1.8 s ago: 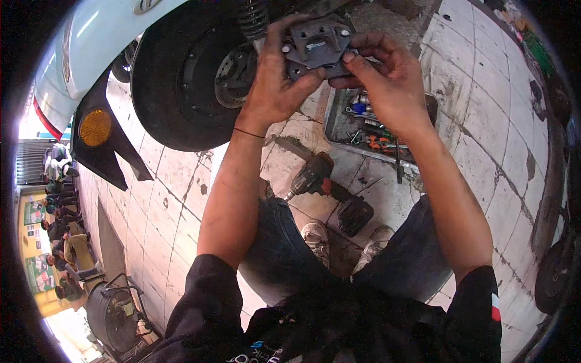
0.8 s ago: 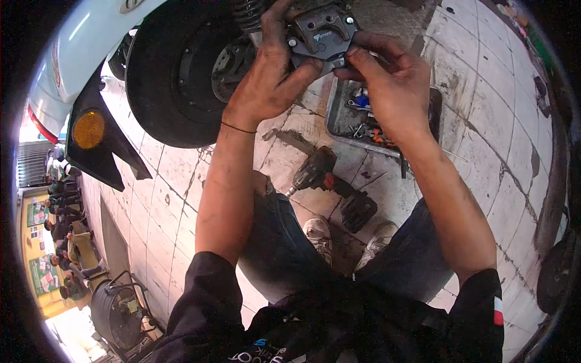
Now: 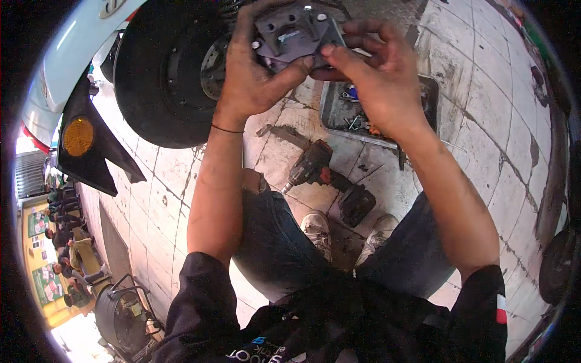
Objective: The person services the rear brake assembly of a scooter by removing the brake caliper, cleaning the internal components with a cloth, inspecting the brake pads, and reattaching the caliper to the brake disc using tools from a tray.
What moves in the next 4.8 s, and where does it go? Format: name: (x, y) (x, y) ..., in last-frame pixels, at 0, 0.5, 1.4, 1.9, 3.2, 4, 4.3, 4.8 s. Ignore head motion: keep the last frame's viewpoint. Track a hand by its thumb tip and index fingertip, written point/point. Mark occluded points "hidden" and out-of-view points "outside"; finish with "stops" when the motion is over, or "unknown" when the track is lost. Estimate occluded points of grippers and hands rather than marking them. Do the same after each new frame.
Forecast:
gray metal brake caliper: (290, 37) (295, 40) (342, 38) (348, 47) (330, 52) (336, 57) (330, 57) (333, 60)
small metal caliper pin: hidden hidden hidden (407, 58) (356, 43) (358, 48) stops
left hand: (315, 60)/outside (317, 57)/(292, 6) (350, 68)/(333, 3) (344, 74)/(339, 19) (338, 72)/(334, 18) (333, 79)/(331, 25) (333, 82)/(331, 28) (333, 83)/(333, 30)
right hand: (331, 43)/(332, 31) (330, 46)/(336, 33) (364, 123)/(359, 113) (412, 60)/(412, 54) (370, 57)/(369, 37) (365, 57)/(379, 51) (359, 57)/(376, 52) (367, 63)/(370, 51)

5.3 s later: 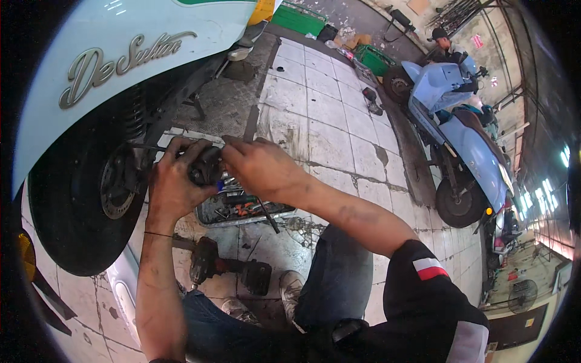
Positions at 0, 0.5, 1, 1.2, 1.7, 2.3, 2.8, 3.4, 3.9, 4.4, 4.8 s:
gray metal brake caliper: (205, 167) (210, 159) (210, 159) (217, 158) (213, 153) (216, 156) (201, 168) (217, 158) (206, 166) stops
small metal caliper pin: hidden hidden hidden hidden (234, 138) (217, 151) (219, 152) (222, 153) (210, 162) stops
long silver hex key: (254, 247) (254, 247) (254, 247) (254, 247) (254, 247) (254, 247) (254, 247) (254, 247) (255, 237) (258, 219) (266, 183)
left hand: (209, 186)/(207, 142) (211, 181)/(202, 135) (213, 178)/(206, 135) (221, 181)/(212, 136) (222, 175)/(208, 131) (221, 178)/(208, 141) (215, 192)/(207, 146) (218, 177)/(211, 133) (212, 187)/(210, 140) stops
right hand: (227, 161)/(231, 152) (234, 148)/(226, 160) (217, 209)/(220, 204) (226, 207)/(226, 202) (242, 134)/(253, 122) (229, 150)/(225, 141) (223, 165)/(214, 157) (246, 164)/(245, 164) (261, 245)/(257, 241) (273, 206)/(253, 206) (269, 181)/(260, 186)

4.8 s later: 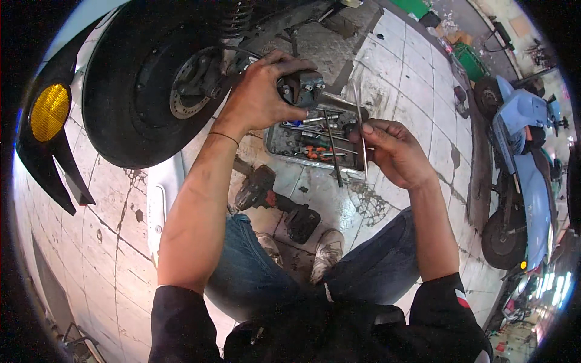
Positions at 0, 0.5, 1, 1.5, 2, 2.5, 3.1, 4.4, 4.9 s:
gray metal brake caliper: (302, 89) (302, 90) (303, 89) (307, 89) (310, 89) (313, 93) (301, 77) (307, 93) (299, 97)
small metal caliper pin: (320, 85) (320, 86) (320, 87) (323, 86) (326, 84) (325, 92) (314, 73) (320, 88) (313, 90)
long silver hex key: (360, 123) (355, 137) (359, 139) (363, 112) (354, 101) (344, 103) (336, 78) (354, 79) (347, 83)
left hand: (297, 108)/(309, 65) (298, 110)/(308, 64) (299, 108)/(311, 63) (302, 109)/(313, 64) (305, 109)/(312, 62) (311, 119)/(317, 71) (308, 101)/(297, 55) (311, 117)/(302, 86) (306, 121)/(299, 85)
right hand: (365, 122)/(351, 125) (359, 125)/(344, 136) (359, 115)/(347, 131) (376, 122)/(374, 123) (365, 110)/(366, 109) (365, 115)/(368, 111) (351, 86)/(356, 87) (419, 65)/(409, 52) (392, 71)/(407, 73)

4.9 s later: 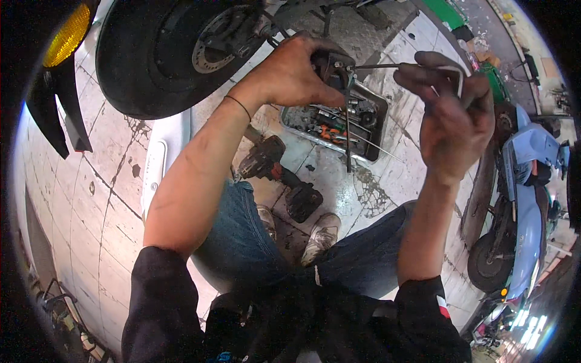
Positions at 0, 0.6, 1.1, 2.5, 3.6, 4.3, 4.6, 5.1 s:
gray metal brake caliper: (334, 72) (335, 72) (329, 70) hidden (340, 72) (336, 78) (341, 77) (351, 77)
long silver hex key: (404, 66) (411, 69) (404, 78) hidden (413, 78) (422, 79) (415, 79) (405, 82)
left hand: (336, 97)/(336, 61) (340, 99)/(342, 62) (331, 99)/(338, 55) (257, 65)/(259, 28) (353, 100)/(356, 50) (344, 101)/(353, 57) (348, 102)/(354, 55) (350, 104)/(361, 56)
right hand: (443, 69)/(455, 76) (457, 67)/(452, 64) (448, 64)/(447, 70) (389, 68)/(398, 54) (431, 71)/(433, 75) (449, 74)/(446, 91) (440, 72)/(442, 88) (443, 91)/(440, 70)

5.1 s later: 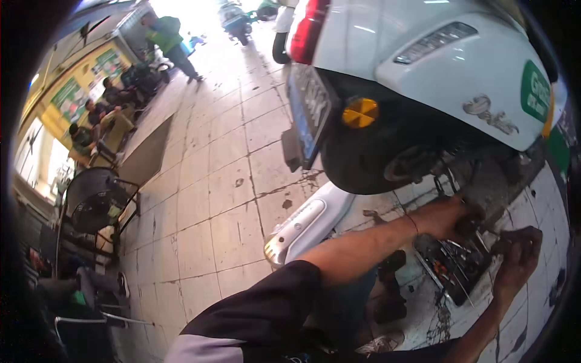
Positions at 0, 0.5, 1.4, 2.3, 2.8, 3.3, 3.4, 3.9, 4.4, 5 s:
gray metal brake caliper: (469, 223) (470, 217) (470, 221) (464, 217) (461, 215) (459, 217) (463, 218) (465, 223) (452, 211) (441, 202)
long silver hex key: (496, 234) (504, 232) (501, 233) (501, 231) (502, 229) hidden hidden hidden (456, 230) hidden
orange-handled pliers: (440, 270) (440, 270) (440, 270) (440, 270) (440, 270) (444, 262) (445, 261) (488, 242) hidden hidden
left hand: (461, 244)/(480, 209) (460, 242)/(479, 209) (462, 240)/(479, 217) (454, 233)/(466, 210) (461, 234)/(474, 206) (456, 231)/(469, 202) (461, 233)/(475, 207) (454, 230)/(473, 211) (446, 223)/(464, 205) (429, 212)/(448, 196)
right hand: (513, 243)/(520, 227) (519, 231)/(516, 225) (530, 226)/(530, 211) (496, 225)/(499, 214) (513, 235)/(526, 216) (429, 262)/(434, 259) (431, 259)/(435, 260) (480, 234)/(473, 233) unknown

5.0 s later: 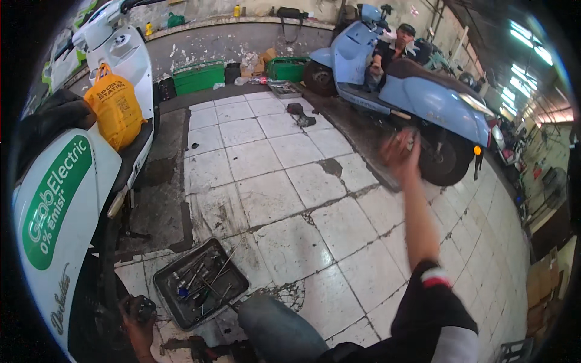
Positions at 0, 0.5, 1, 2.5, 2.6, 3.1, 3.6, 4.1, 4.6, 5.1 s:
long silver hex key: hidden hidden (161, 317) (141, 292) (143, 295) (157, 293) (123, 287) (156, 296) (162, 299) (162, 300)
right hand: (404, 143)/(388, 141) (329, 181)/(324, 187) (286, 256)/(285, 260) (154, 331)/(149, 307) outside/(208, 336) outside outside outside outside outside

